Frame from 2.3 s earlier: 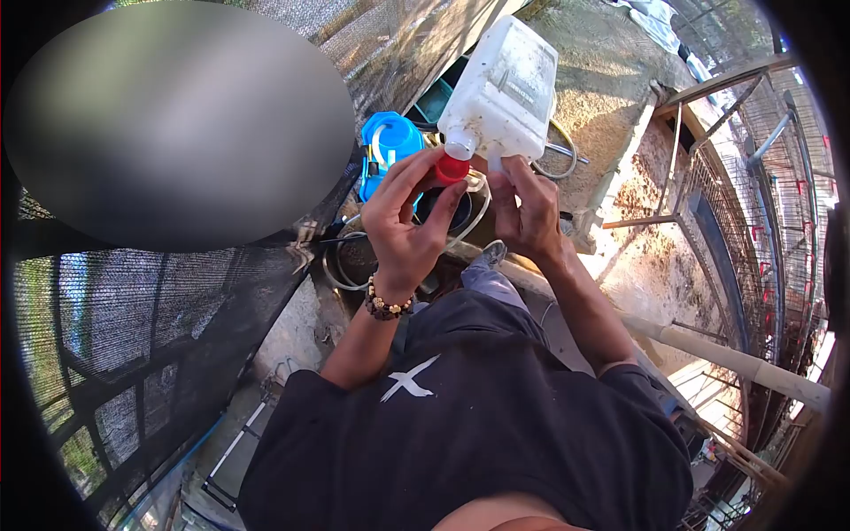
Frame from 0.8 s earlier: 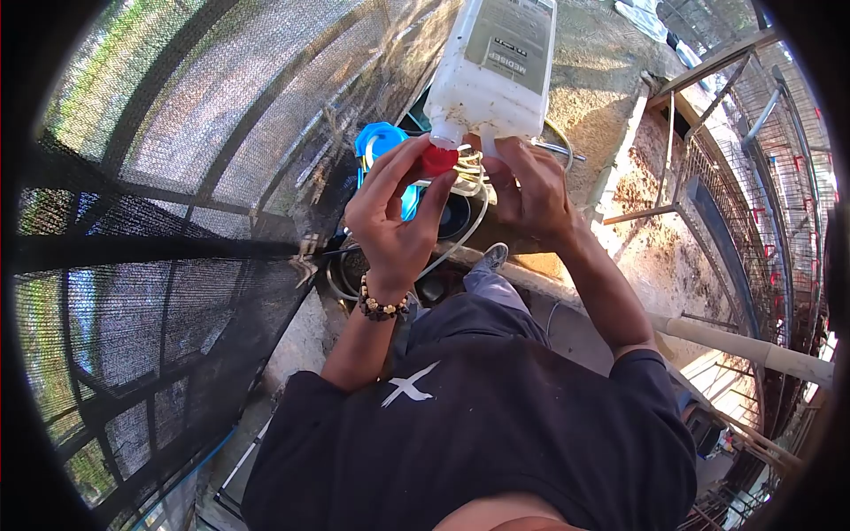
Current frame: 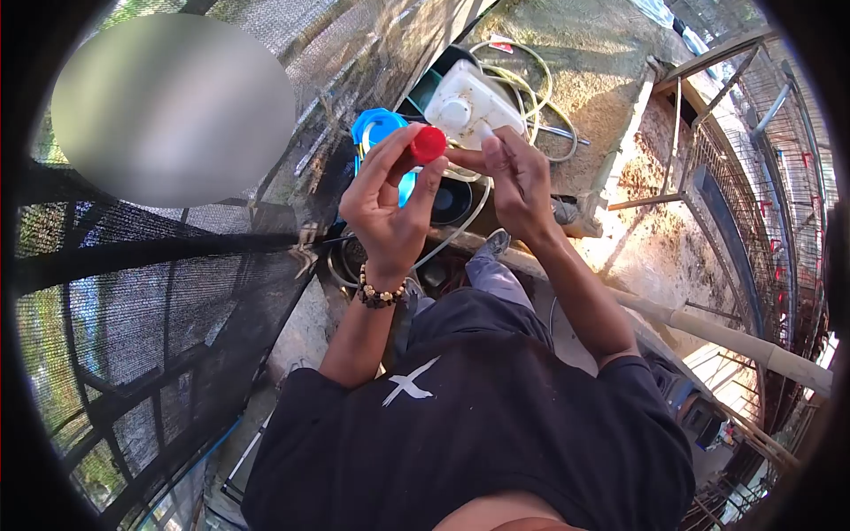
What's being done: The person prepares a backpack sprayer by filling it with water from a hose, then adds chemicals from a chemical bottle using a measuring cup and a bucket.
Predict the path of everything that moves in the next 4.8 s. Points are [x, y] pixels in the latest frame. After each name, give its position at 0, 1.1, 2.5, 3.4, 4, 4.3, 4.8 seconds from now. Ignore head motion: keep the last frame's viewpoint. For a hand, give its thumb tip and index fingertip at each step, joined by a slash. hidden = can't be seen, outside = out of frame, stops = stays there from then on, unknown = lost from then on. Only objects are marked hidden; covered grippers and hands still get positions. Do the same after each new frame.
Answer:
white plastic chemical bottle: [471, 106] [526, 221] [466, 224] [488, 294] [524, 374] [514, 402] [501, 407]
red bottle cap: [428, 143] hidden [452, 209] [469, 277] [496, 337] [495, 361] [468, 360]
left hand: [439, 163]/[413, 124] [385, 133]/[380, 127] [455, 220]/[462, 197] [458, 306]/[479, 277] [502, 346]/[505, 325] [496, 366]/[503, 352] [473, 368]/[475, 344]
right hand: [487, 141]/[481, 157] [539, 234]/[530, 243] [465, 231]/[456, 243] [506, 299]/[487, 304] [532, 364]/[520, 370] [527, 389]/[515, 394] [513, 391]/[499, 395]

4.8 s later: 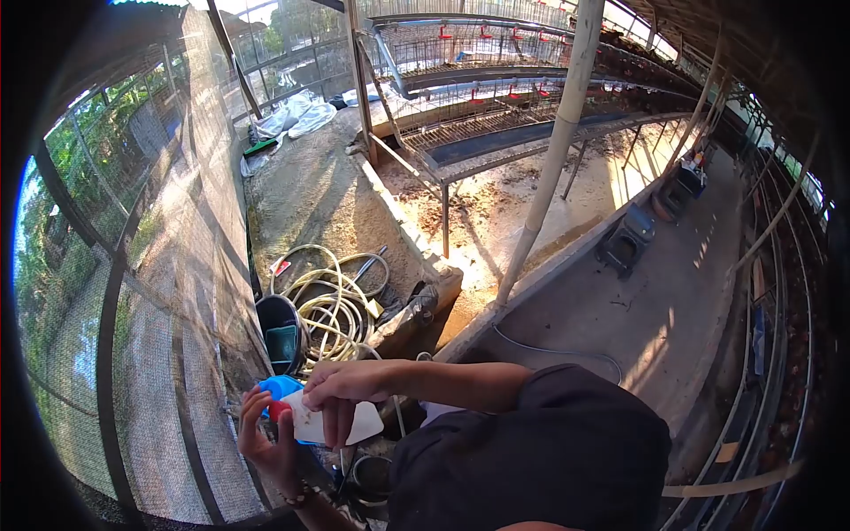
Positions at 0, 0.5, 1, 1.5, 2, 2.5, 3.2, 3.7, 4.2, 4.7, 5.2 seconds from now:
white plastic chemical bottle: [332, 418] [329, 430] [309, 419] [295, 414] [317, 421] hidden hidden [494, 393] [498, 380] [552, 356] [531, 308]
red bottle cap: [279, 412] [288, 440] [271, 425] [270, 417] [271, 415] hidden hidden [512, 384] [513, 368] [567, 337] [543, 297]
left hand: [288, 413]/[271, 402] [297, 448]/[288, 420] [291, 426]/[277, 412] [282, 416]/[268, 405] [286, 414]/[279, 401] [328, 298]/[314, 278] [399, 253]/[395, 249] [379, 468]/[377, 471] [418, 513]/[409, 510] [400, 474]/[393, 470] [505, 429]/[502, 443]
right hand: [310, 403]/[323, 414] [310, 411]/[328, 422] [299, 411]/[316, 422] [295, 414]/[312, 427] [299, 394]/[312, 406] [416, 364]/[415, 369] [542, 459]/[545, 461] [507, 390]/[512, 393] [514, 377]/[518, 383] [566, 343]/[568, 352] [536, 303]/[536, 306]

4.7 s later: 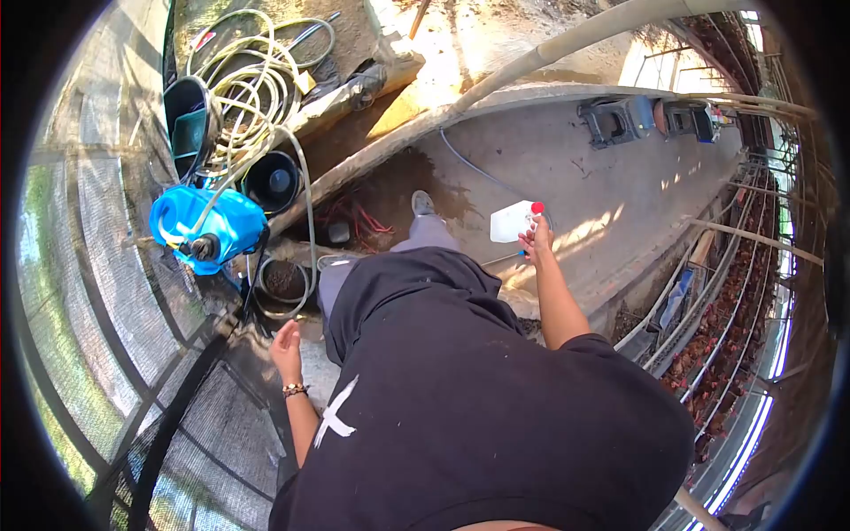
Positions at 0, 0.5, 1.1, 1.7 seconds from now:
white plastic chemical bottle: [511, 222] [495, 132] [477, 118] [476, 118]
red bottle cap: [538, 208] [513, 127] [494, 115] [490, 114]
left hand: [304, 331]/[296, 322] [428, 277]/[420, 289] [454, 281]/[438, 300] [436, 275]/[412, 289]
right hand: [533, 214]/[530, 222] [502, 129]/[501, 132] [481, 113]/[481, 117] [479, 194]/[481, 194]

